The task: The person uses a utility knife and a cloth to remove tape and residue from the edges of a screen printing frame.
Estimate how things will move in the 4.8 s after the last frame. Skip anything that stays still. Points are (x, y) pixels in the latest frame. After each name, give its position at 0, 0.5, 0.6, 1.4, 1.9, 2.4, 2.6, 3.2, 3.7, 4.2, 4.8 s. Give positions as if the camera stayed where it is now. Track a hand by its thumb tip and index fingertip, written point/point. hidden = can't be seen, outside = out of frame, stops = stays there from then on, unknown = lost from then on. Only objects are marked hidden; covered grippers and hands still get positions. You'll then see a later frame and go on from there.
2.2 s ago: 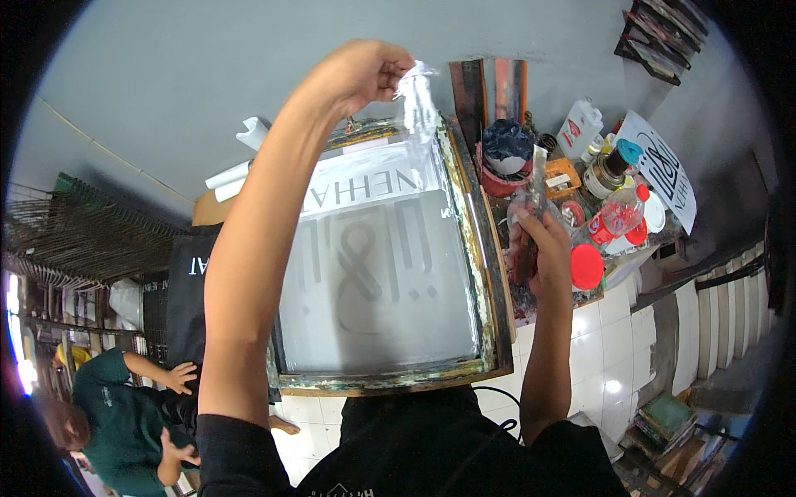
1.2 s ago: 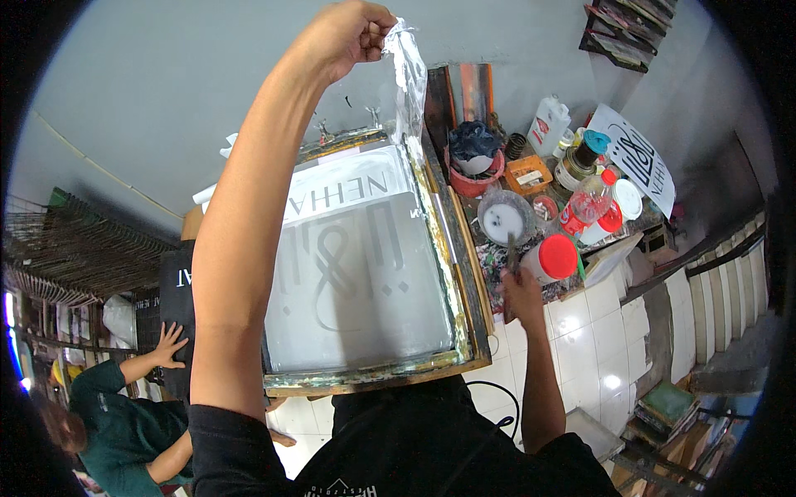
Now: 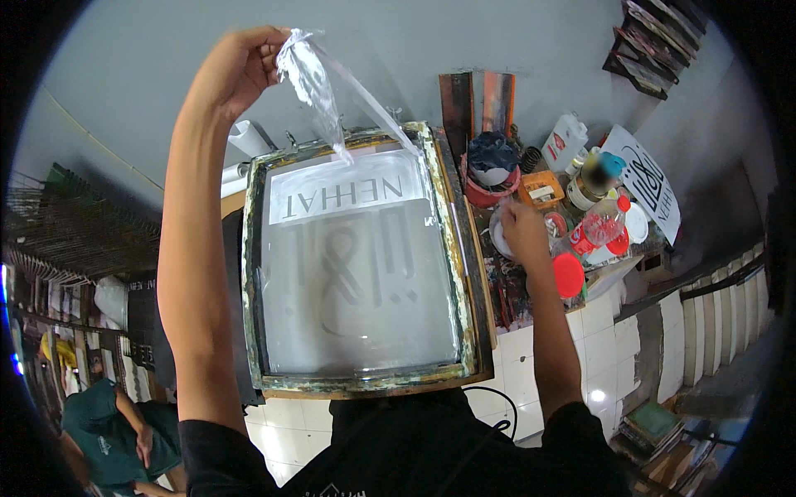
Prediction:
crumpled clear tape with white ink: (311, 81) (262, 151) (262, 168) (254, 194) (246, 146) (245, 158) (248, 153) (260, 110) (283, 104) (322, 123) (400, 165)
left hand: (285, 29)/(295, 38) (246, 116)/(262, 115) (244, 136)/(259, 133) (223, 140)/(237, 139) (214, 103)/(229, 105) (207, 112)/(222, 112) (209, 108)/(224, 108) (212, 91)/(226, 91) (246, 114)/(263, 106) (299, 157)/(314, 142) (387, 190)/(396, 168)
right hand: (502, 214)/(504, 208) (415, 137)/(414, 137) (418, 143)/(417, 141) (418, 149)/(423, 154) (422, 151)/(427, 152) (432, 161)/(438, 156) (433, 165)/(436, 160) (426, 175)/(427, 173) (418, 206)/(421, 203) (402, 215)/(411, 212) (416, 171)/(423, 171)

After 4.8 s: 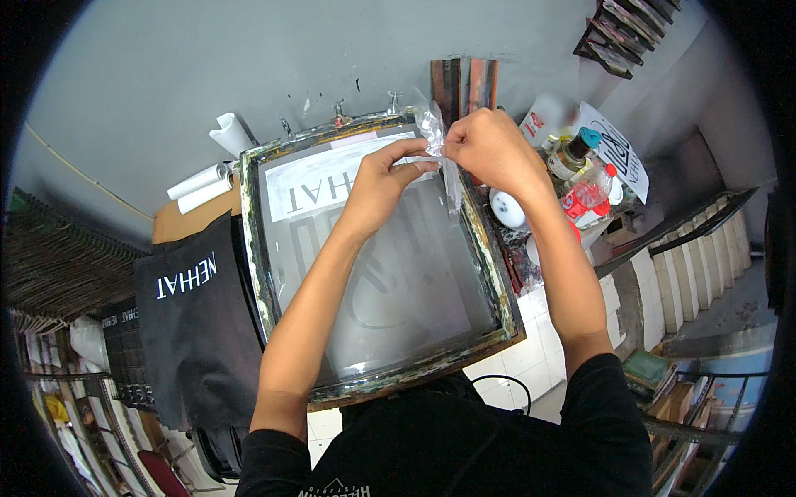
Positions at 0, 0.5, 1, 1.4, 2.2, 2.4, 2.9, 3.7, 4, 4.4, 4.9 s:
crumpled clear tape with white ink: (434, 143) (451, 161) (466, 154) (472, 149) (474, 149) (476, 152) (478, 153) (466, 171) (466, 167) (472, 152) (449, 148)
red utility knife: (511, 272) (511, 272) (511, 272) (511, 272) (511, 272) (511, 272) (511, 272) (511, 272) (511, 272) (513, 273) (541, 269)
left hand: (424, 167)/(426, 147) (441, 166)/(438, 146) (449, 162)/(449, 146) (448, 150)/(451, 136) (449, 162)/(455, 145) (454, 166)/(457, 147) (454, 158)/(454, 142) (442, 169)/(447, 152) (444, 173)/(450, 153) (430, 161)/(435, 143) (412, 135)/(413, 122)
right hand: (454, 147)/(456, 147) (472, 133)/(476, 127) (495, 136)/(497, 133) (516, 203)/(511, 203) (502, 190)/(486, 183) (504, 185)/(493, 179) (525, 193)/(518, 191) (484, 209)/(478, 207) (489, 204)/(480, 199) (505, 260)/(511, 261) (530, 268)/(536, 266)

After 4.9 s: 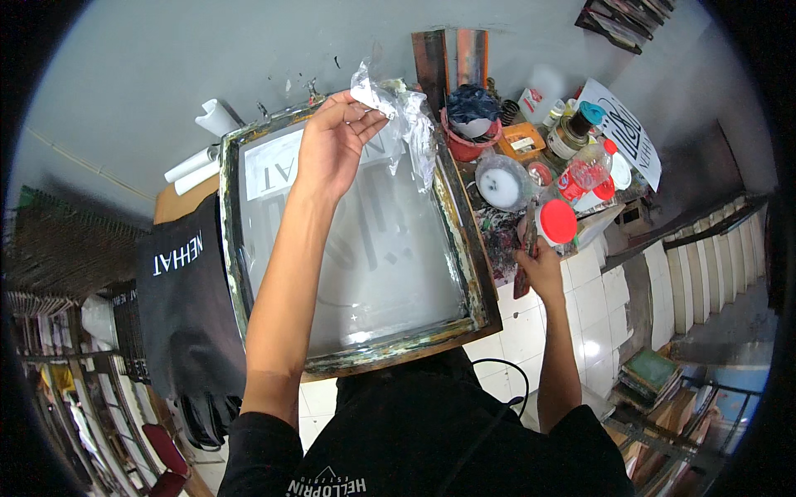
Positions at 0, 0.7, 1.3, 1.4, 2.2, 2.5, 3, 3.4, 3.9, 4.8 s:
crumpled clear tape with white ink: (400, 118) (420, 109) (419, 117) (418, 118) (429, 112) (436, 110) (439, 117) (440, 120) (425, 137) (445, 94)
red utility knife: (527, 255) (430, 235) (435, 222) (432, 219) (463, 241) (426, 221) (436, 216) (436, 221) (445, 239) (505, 246)
left hand: (358, 107)/(361, 94) (385, 78)/(391, 69) (399, 76)/(406, 63) (403, 76)/(410, 64) (414, 69)/(424, 55) (420, 63)/(432, 54) (425, 70)/(438, 58) (425, 72)/(437, 61) (431, 74)/(442, 63) (433, 16)/(449, 10)
right hand: (517, 253)/(526, 252) (432, 249)/(450, 241) (435, 230)/(457, 227) (435, 228)/(457, 225) (456, 245)/(482, 235) (431, 229)/(453, 219) (439, 226)/(457, 219) (442, 234)/(458, 227) (447, 249)/(465, 243) (501, 243)/(513, 239)

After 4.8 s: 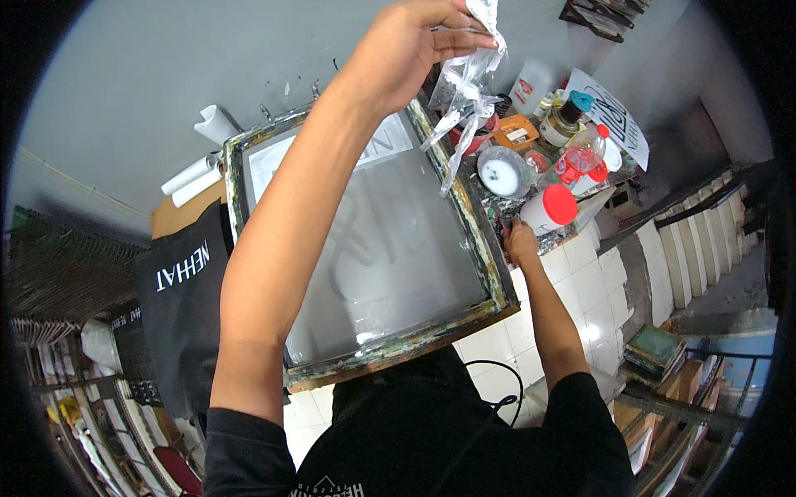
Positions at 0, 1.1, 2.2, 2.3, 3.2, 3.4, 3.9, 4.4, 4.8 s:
crumpled clear tape with white ink: (468, 87) (456, 74) (433, 62) (431, 61) (487, 81) (488, 83) (485, 101) (518, 112) (535, 116)
left hand: (457, 18)/(469, 12) (439, 6)/(449, 0) outside outside (472, 69)/(466, 71) (475, 68)/(472, 68) (471, 85)/(469, 83) (509, 87)/(506, 76) (515, 98)/(525, 94)
right hand: (504, 230)/(514, 226) (449, 196)/(454, 190) (499, 143)/(500, 142) (507, 141)/(507, 140) (517, 67)/(509, 56) (512, 71)/(500, 55) (506, 86)/(502, 84) (531, 82)/(534, 84) (558, 93)/(556, 89)

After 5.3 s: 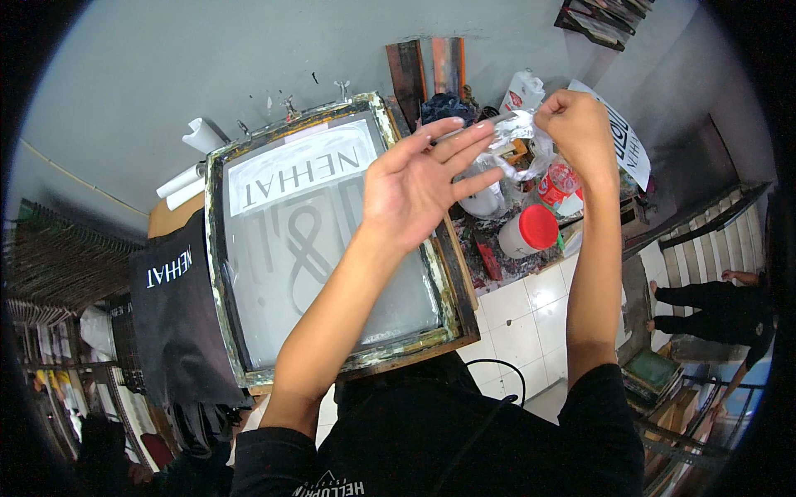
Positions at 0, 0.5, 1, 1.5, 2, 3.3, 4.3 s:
crumpled clear tape with white ink: (516, 143) (515, 161) (509, 174) (491, 179) (477, 179) (484, 184) (473, 181)
left hand: (420, 130)/(461, 119) (240, 260)/(268, 230) (229, 339)/(244, 320) (233, 339)/(249, 324) (231, 341)/(247, 325) (232, 337)/(249, 321) (247, 301)/(293, 275)
right hand: (543, 117)/(548, 115) (555, 141)/(559, 139) (540, 154)/(545, 146) (523, 155)/(518, 151) (499, 168)/(496, 162) (499, 179)/(496, 178) (515, 226)/(515, 230)

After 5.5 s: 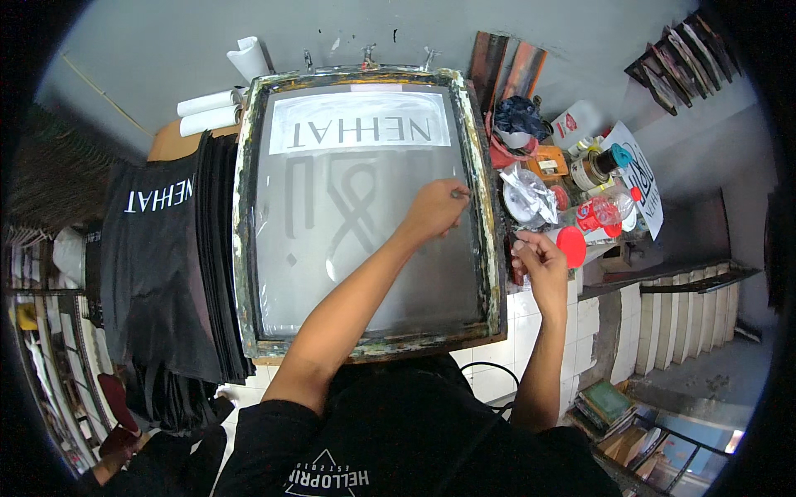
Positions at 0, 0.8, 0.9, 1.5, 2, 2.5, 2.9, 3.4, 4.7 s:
left hand: (468, 200)/(468, 198) (464, 207)/(465, 207) (465, 208)/(466, 209) (457, 204)/(457, 206) (449, 200)/(455, 200) (453, 203)/(455, 198) (450, 197)/(452, 196) (450, 193)/(449, 186) (450, 213)/(456, 192)
right hand: (518, 243)/(516, 235) (480, 192)/(470, 189) (481, 197)/(472, 194) (475, 205)/(477, 202) (474, 213)/(475, 210) (473, 213)/(474, 207) (475, 212)/(476, 208) (498, 227)/(498, 217) (486, 257)/(489, 244)

